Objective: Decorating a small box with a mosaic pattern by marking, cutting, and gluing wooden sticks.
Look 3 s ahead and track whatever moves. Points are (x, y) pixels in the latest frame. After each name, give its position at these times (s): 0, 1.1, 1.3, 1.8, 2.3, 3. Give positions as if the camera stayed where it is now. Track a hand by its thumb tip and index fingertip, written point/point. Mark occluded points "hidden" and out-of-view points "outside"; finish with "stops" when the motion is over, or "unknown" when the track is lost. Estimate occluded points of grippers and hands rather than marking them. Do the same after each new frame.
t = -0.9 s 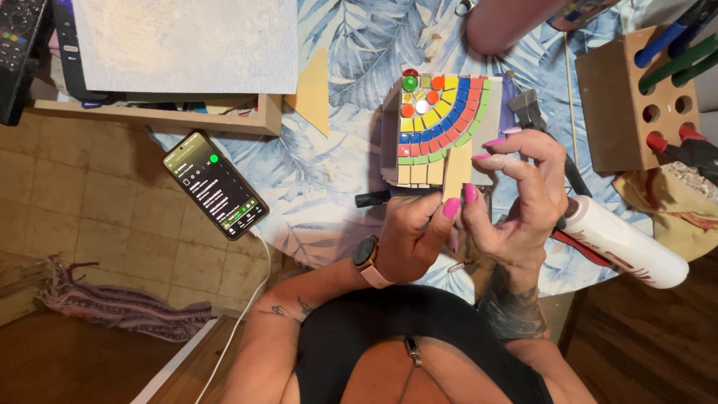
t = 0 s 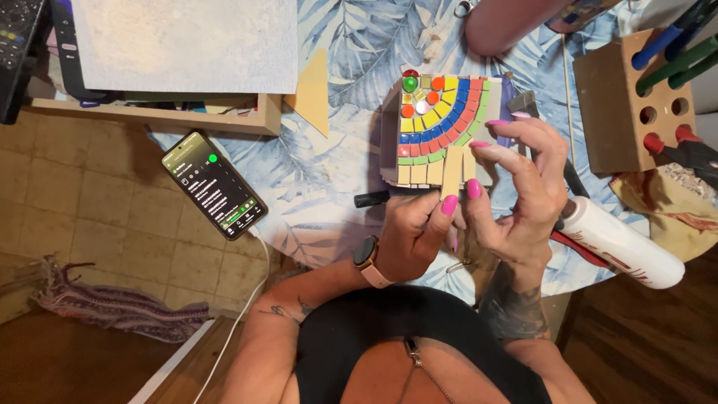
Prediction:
flat pale wooden stick: (452, 175) (393, 237) (374, 230) (379, 225) (388, 237) (381, 247)
left hand: (453, 198)/(454, 236) (398, 251)/(410, 245) (385, 244)/(396, 245) (384, 236)/(395, 236) (388, 248)/(396, 244) (382, 269)/(379, 262)
right hand: (466, 179)/(477, 146) (563, 206)/(558, 204) (566, 215)/(571, 206) (582, 145)/(585, 154) (566, 142)/(579, 153) (564, 163)/(580, 155)

